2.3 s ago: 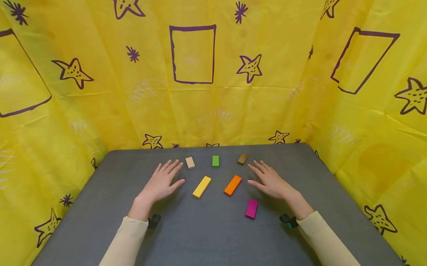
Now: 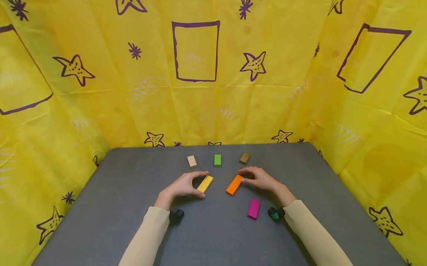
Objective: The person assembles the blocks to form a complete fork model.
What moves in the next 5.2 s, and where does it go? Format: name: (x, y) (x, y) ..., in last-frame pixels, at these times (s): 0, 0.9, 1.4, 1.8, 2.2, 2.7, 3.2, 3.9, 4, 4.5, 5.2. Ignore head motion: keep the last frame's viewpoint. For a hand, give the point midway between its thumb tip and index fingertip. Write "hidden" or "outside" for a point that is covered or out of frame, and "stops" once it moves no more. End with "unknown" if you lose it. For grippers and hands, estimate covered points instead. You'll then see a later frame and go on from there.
long yellow block: (204, 185) (204, 185) (204, 186) (204, 186) (204, 187) (203, 187) (204, 186) (206, 188) (206, 189) (209, 192) (213, 196)
left hand: (204, 186) (203, 187) (203, 187) (203, 187) (203, 188) (203, 188) (203, 188) (205, 190) (205, 190) (208, 193) (214, 197)

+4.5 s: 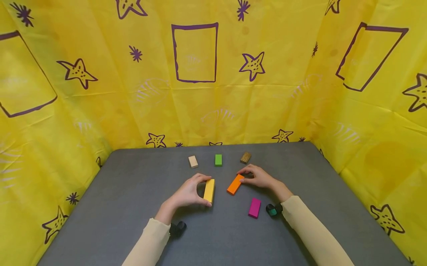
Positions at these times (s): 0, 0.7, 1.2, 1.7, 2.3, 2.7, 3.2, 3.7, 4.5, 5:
long yellow block: (209, 191) (214, 195) stops
left hand: (209, 192) (214, 196) stops

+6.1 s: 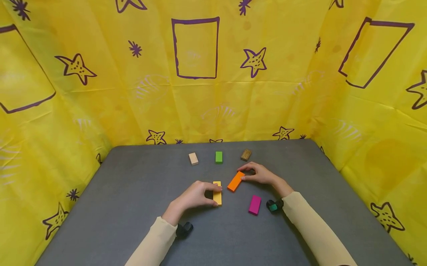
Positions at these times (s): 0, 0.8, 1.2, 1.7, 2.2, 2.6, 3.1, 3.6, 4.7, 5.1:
long orange block: (236, 182) (236, 181) (236, 182) (236, 182) (237, 180) (239, 179) (239, 177) (240, 177) (233, 173) (229, 173)

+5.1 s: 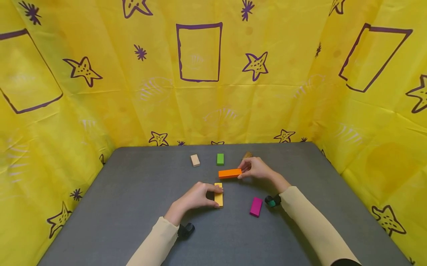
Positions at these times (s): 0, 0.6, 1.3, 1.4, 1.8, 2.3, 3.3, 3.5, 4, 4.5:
long orange block: (230, 174) (226, 175) (222, 175) (222, 175) (220, 177) stops
right hand: (237, 175) (233, 176) (229, 176) (228, 176) (227, 177) (225, 179) (226, 180) stops

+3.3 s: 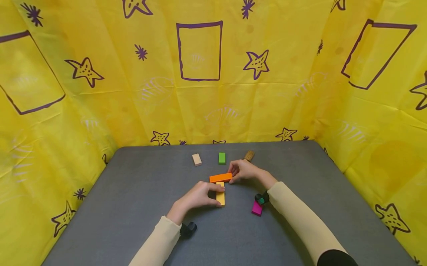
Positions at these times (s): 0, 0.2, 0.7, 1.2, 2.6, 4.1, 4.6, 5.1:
right hand: (227, 179) (228, 180) (228, 181) (228, 181) (228, 181) (227, 182) (228, 181) (239, 180)

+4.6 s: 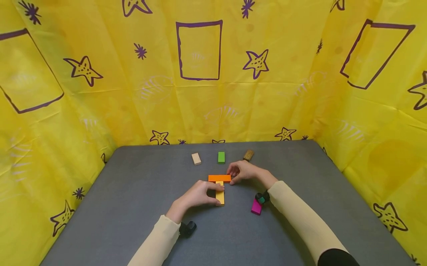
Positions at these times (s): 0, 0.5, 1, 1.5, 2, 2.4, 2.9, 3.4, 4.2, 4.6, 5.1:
magenta block: (257, 205) (257, 205) (257, 205) (257, 205) (258, 204) (257, 205) (256, 206) (255, 206) (251, 205) (245, 204) (236, 206)
right hand: (227, 180) (238, 180) (246, 188) (254, 197) (258, 204) (256, 207) (254, 209) (254, 209) (250, 208) (244, 206) (234, 209)

